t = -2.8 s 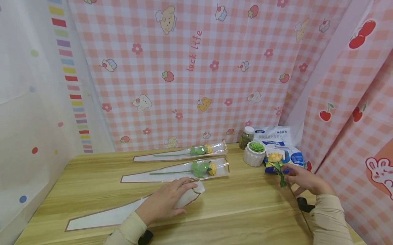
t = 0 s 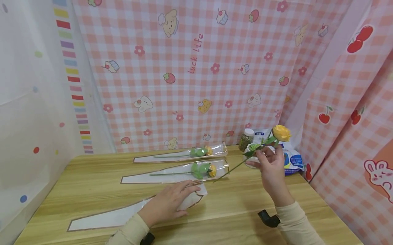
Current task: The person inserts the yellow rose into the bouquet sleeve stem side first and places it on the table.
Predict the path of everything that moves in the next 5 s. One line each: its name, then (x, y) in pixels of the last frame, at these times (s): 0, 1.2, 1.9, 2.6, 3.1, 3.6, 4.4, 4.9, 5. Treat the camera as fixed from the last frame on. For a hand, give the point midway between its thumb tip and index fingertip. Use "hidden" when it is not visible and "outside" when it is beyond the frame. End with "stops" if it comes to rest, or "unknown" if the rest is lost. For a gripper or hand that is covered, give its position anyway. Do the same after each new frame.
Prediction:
yellow rose: (257, 150) (236, 162) (224, 167) (216, 174) (211, 179) (210, 180) (205, 177) stops
left hand: (194, 197) (195, 196) (194, 195) (193, 191) (194, 192) (194, 190) (189, 184) stops
right hand: (258, 144) (237, 153) (225, 160) (217, 168) (210, 174) (210, 175) (212, 178) (225, 161) (224, 161)

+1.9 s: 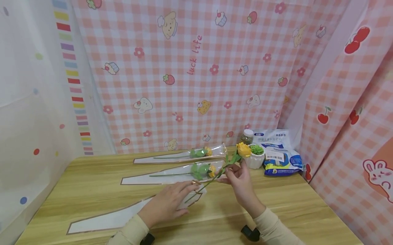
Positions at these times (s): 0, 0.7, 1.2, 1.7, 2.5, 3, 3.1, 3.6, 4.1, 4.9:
yellow rose: (223, 167) (216, 174) (210, 179) (210, 180) (204, 177) (204, 176) (203, 176) (200, 179) (200, 179) (194, 186)
left hand: (194, 195) (193, 192) (194, 192) (193, 191) (189, 184) (188, 185) (188, 186) (188, 187) (189, 187) (191, 190)
right hand: (225, 160) (216, 169) (210, 175) (209, 176) (212, 178) (224, 161) (224, 162) (218, 165) (219, 166) (208, 176)

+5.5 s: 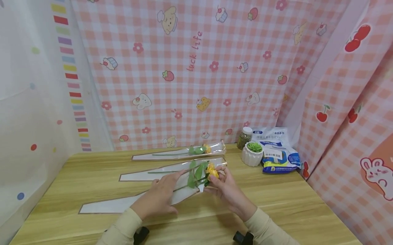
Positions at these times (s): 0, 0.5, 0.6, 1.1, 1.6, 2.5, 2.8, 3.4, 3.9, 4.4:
yellow rose: (192, 182) (192, 183) (191, 183) (189, 184) (186, 185) (181, 189) (180, 189) (177, 197) (175, 193) (195, 188)
clear and white bouquet sleeve: (133, 202) (133, 201) (133, 202) (133, 203) (132, 203) (132, 204) (132, 205) (132, 205) (138, 201) (174, 193)
left hand: (182, 188) (178, 185) (178, 185) (180, 185) (180, 185) (181, 184) (181, 184) (184, 186) (180, 185) (171, 190)
right hand: (211, 171) (210, 170) (209, 171) (208, 172) (206, 173) (202, 174) (202, 172) (194, 183) (207, 181) (223, 178)

